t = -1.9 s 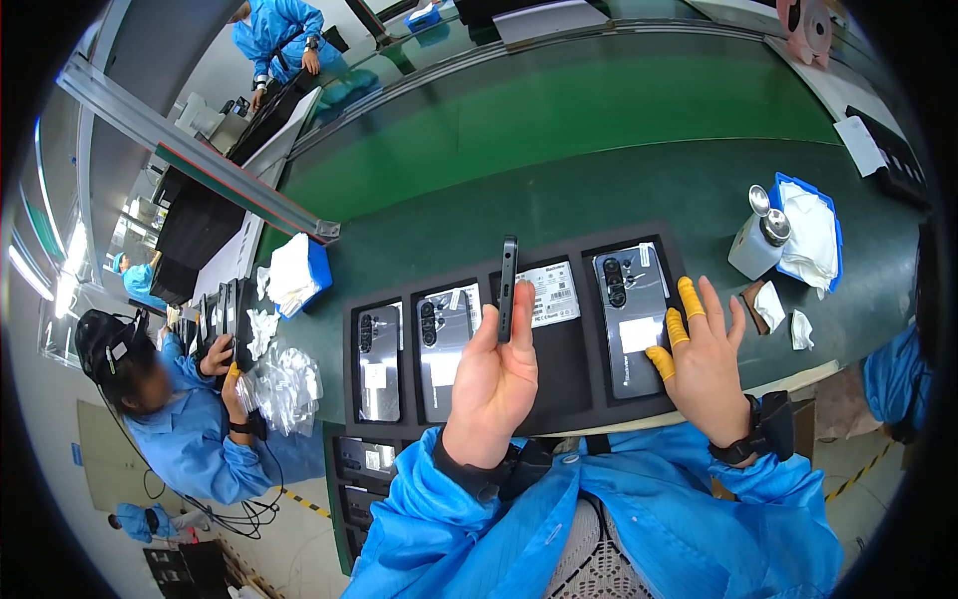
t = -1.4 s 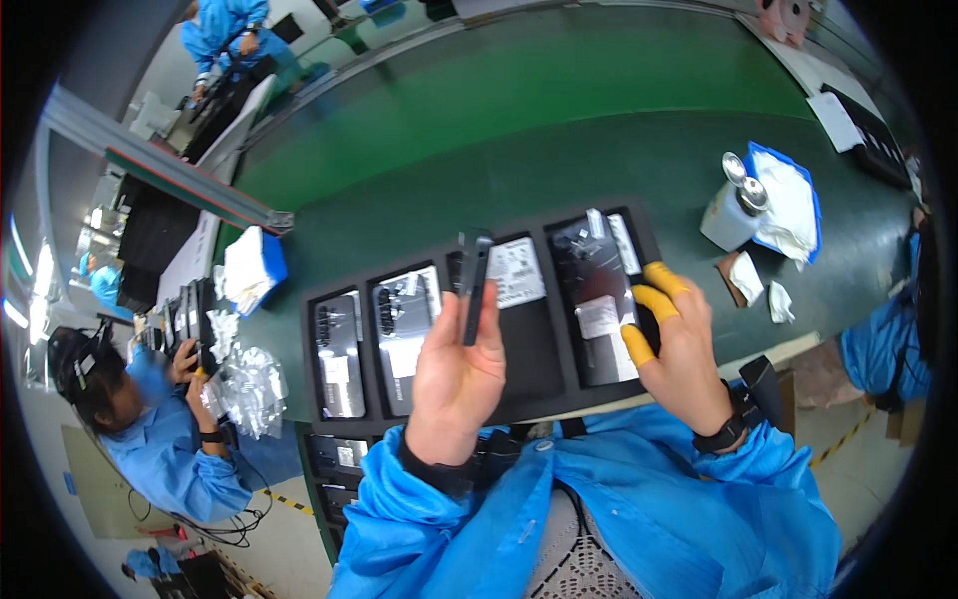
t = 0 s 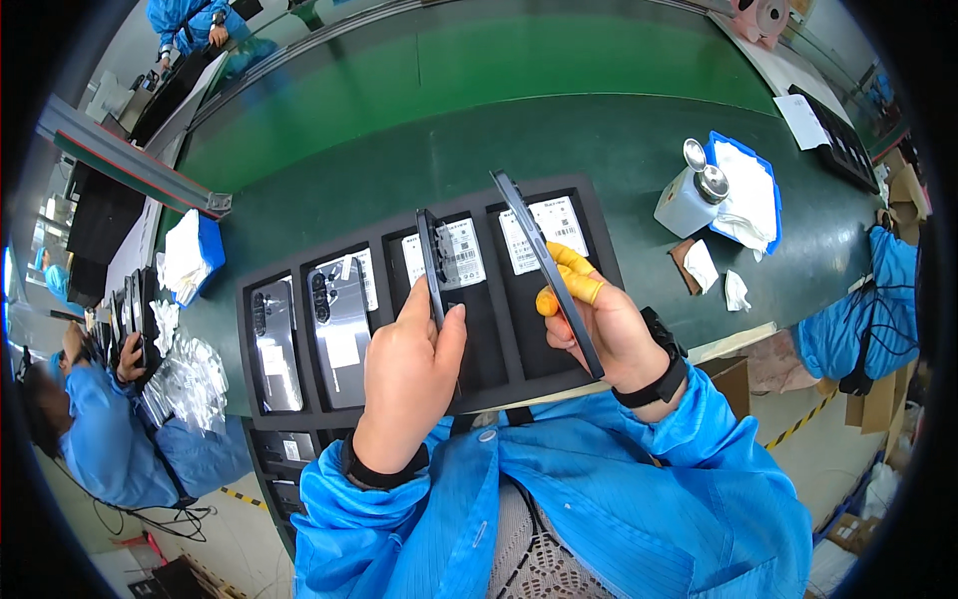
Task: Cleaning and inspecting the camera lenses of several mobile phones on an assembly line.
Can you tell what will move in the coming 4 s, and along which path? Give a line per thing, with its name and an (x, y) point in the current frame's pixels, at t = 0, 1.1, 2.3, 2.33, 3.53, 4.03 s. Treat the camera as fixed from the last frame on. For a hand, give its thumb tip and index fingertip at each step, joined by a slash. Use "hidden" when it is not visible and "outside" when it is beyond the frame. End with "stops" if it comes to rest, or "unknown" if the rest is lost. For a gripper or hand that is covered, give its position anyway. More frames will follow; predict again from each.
gray smartphone: (433, 270) (416, 293) (428, 263) (415, 254) stops
gray smartphone: (548, 276) (549, 277) (536, 245) stops
gray smartphone: (341, 329) (341, 329) (341, 329) (341, 329) (346, 335) (312, 334)
left hand: (457, 314)/(424, 277) (413, 323)/(399, 303) (410, 269)/(403, 234) (399, 276)/(389, 238) (272, 344)/(272, 375) (266, 361)/(271, 357)
right hand: (561, 277)/(532, 257) (575, 289)/(566, 245) (573, 259)/(578, 208) (574, 261)/(577, 208) (386, 370)/(398, 343) (326, 393)/(336, 336)

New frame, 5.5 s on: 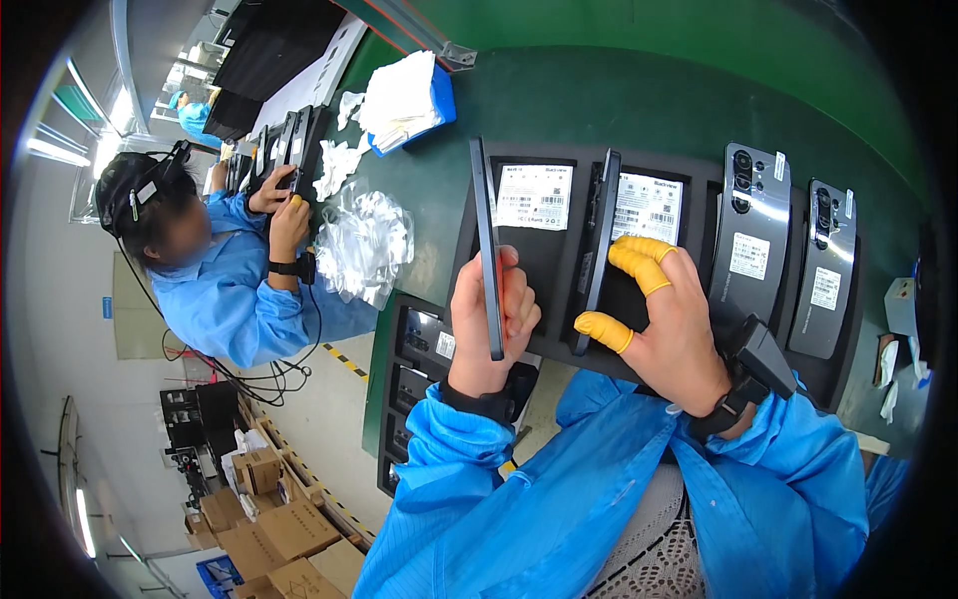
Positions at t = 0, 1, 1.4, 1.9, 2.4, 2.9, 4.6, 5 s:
gray smartphone: (486, 247) (510, 212) (524, 222) (585, 206) (599, 225) (577, 221) (520, 190) (520, 190)
gray smartphone: (597, 252) (658, 208) (667, 218) (721, 249) (736, 249) (702, 253) (630, 203) (631, 209)
left hand: (474, 253)/(512, 257) (471, 221)/(501, 195) (485, 222)/(513, 218) (595, 254)/(586, 239) (641, 309)/(593, 249) (563, 232)/(551, 221) (607, 279)/(602, 209) (751, 447)/(785, 396)
right hand: (588, 324)/(617, 252) (710, 195)/(676, 193) (707, 232)/(682, 198) (741, 229)/(693, 220) (754, 223)/(714, 245) (722, 250)/(699, 234) (856, 191)/(853, 164) (841, 197)/(840, 182)

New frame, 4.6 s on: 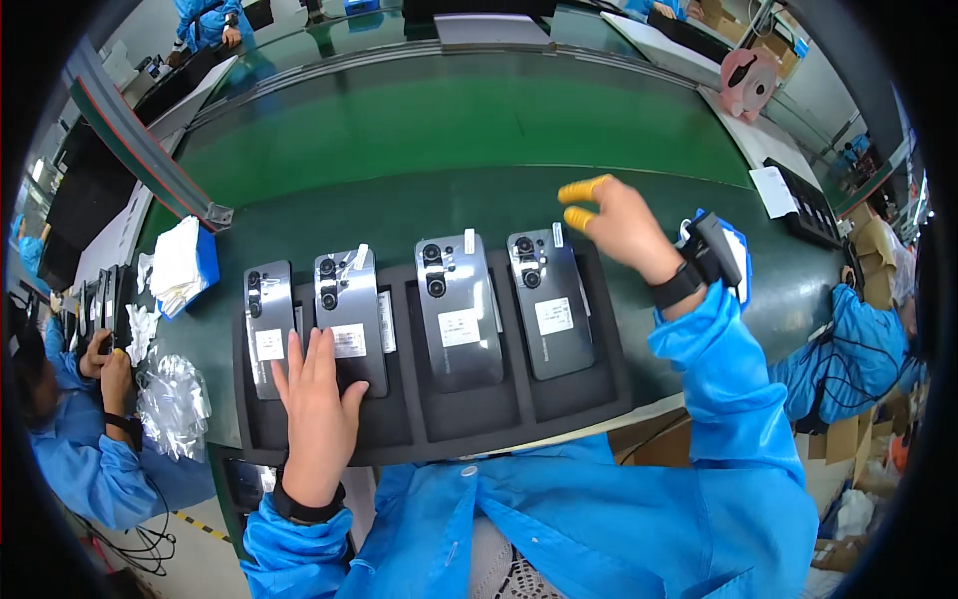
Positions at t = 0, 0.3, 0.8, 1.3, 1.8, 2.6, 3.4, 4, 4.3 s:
clear plastic protective films: hidden (549, 301) (558, 343) (466, 299) (449, 340) (381, 319) (379, 319) (239, 358) (242, 286)
left hand: (355, 389)/(327, 334) (555, 466)/(560, 413) (570, 459)/(564, 394) (503, 442)/(493, 406) (494, 435)/(484, 408) (371, 419)/(361, 412) (379, 407)/(371, 406) (335, 409)/(329, 407) (283, 415)/(273, 408)
right hand: (568, 215)/(562, 195) (559, 228)/(556, 216) (627, 454)/(605, 456) (474, 231)/(472, 212) (467, 331)/(451, 322) (373, 243)/(366, 211) (376, 243)/(356, 229) (231, 289)/(212, 267) (256, 222)/(233, 208)

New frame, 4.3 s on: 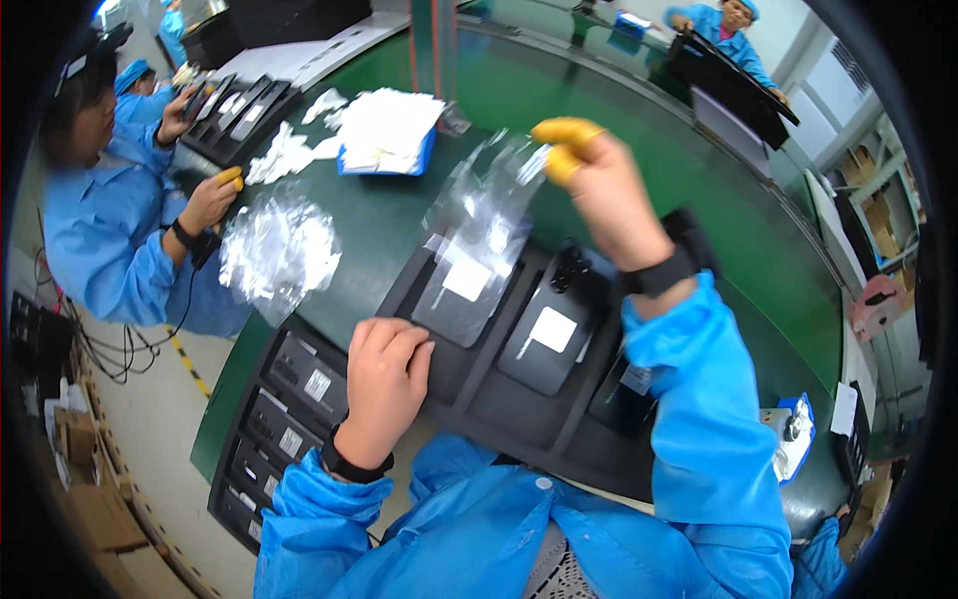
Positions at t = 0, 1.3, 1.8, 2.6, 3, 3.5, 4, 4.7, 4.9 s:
clear plastic protective films: (486, 207) (486, 248) (487, 250) (699, 66) (760, 398) (775, 586) (666, 575) (695, 555) (695, 555)
left hand: (424, 346)/(421, 335) (416, 312)/(414, 305) (423, 322)/(422, 315) (445, 341)/(440, 309) (463, 347)/(463, 322) (527, 394)/(535, 374) (524, 378)/(529, 353) (518, 372)/(523, 350) (518, 372)/(524, 349)
right hand: (548, 167)/(534, 135) (448, 316)/(424, 295) (444, 305)/(429, 274) (711, 77)/(709, 48) (859, 422)/(883, 360) outside (605, 573)/(606, 573) (628, 570)/(620, 562) (584, 568)/(579, 579)

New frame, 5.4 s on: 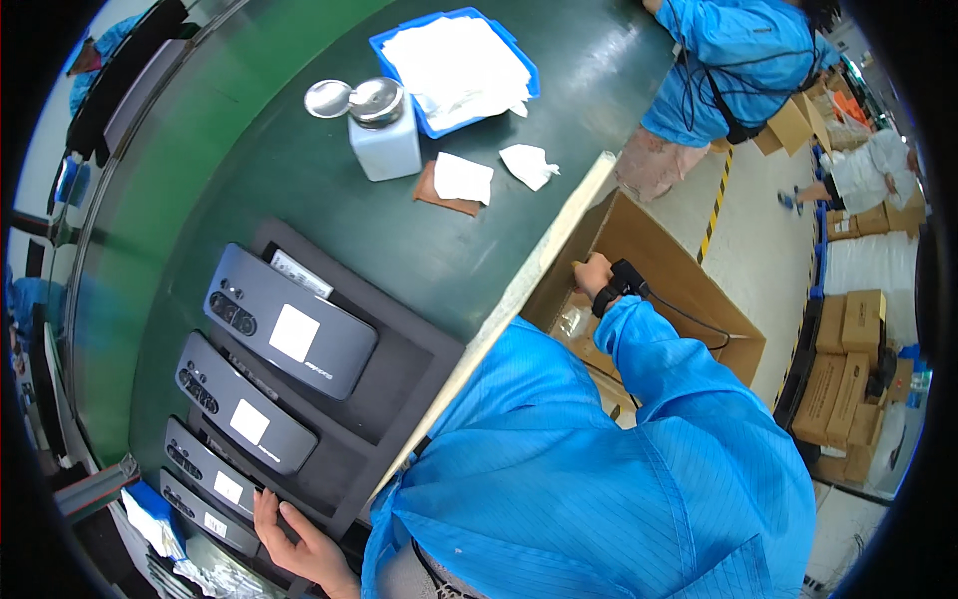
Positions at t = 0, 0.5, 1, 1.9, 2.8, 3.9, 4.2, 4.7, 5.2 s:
small white cleaning wipe: (528, 166) (528, 166) (528, 166) (548, 160) (311, 424) (449, 35) (394, 88) (286, 218) (267, 305)
open cardboard box: (651, 307) (644, 275) (605, 314) stops
left hand: (278, 509)/(265, 495) (285, 509)/(278, 500) (287, 504)/(275, 496) (412, 500)/(351, 487) (310, 459)/(304, 432) outside/(182, 587) (310, 456)/(278, 416) (397, 417)/(340, 359) (397, 414)/(349, 360)
right hand: (572, 261)/(575, 268) (570, 187)/(566, 187) (662, 147)/(669, 132) (568, 173)/(553, 154) (315, 421)/(299, 420) (478, 50)/(460, 21) (441, 102)/(402, 85) (334, 223)/(283, 220) (300, 322)/(277, 310)

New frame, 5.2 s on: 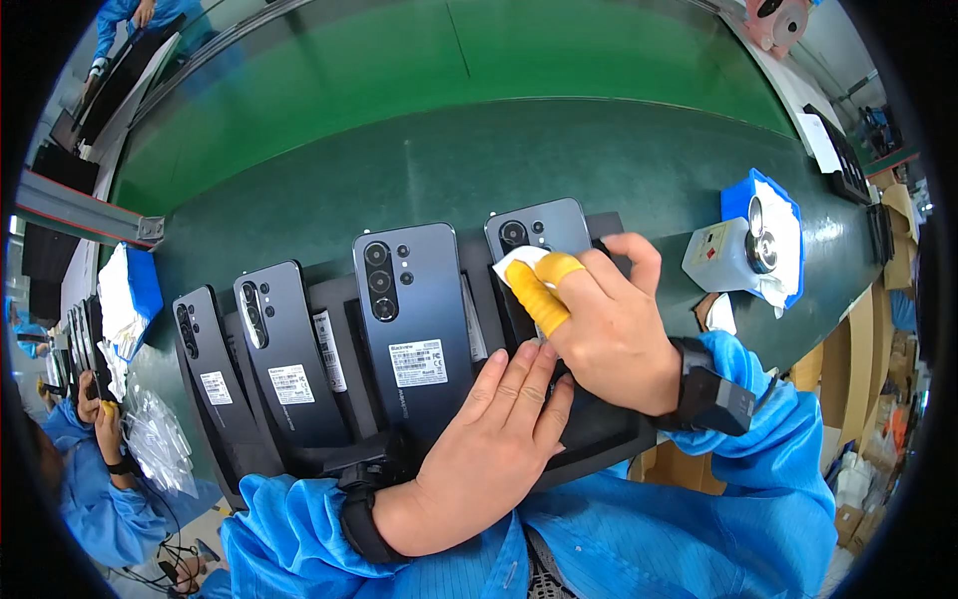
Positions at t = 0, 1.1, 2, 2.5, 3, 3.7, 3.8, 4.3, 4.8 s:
small white cleaning wipe: (519, 267) (509, 233) (501, 245) (521, 287) (537, 233) (511, 280) (534, 282) (532, 188) (517, 255)
right hand: (549, 315)/(538, 286) (550, 255)/(539, 237) (536, 276)/(532, 262) (552, 323)/(532, 301) (557, 269)/(545, 249) (550, 314)/(530, 290) (572, 300)/(545, 283) (553, 233)/(547, 216) (560, 297)/(537, 266)

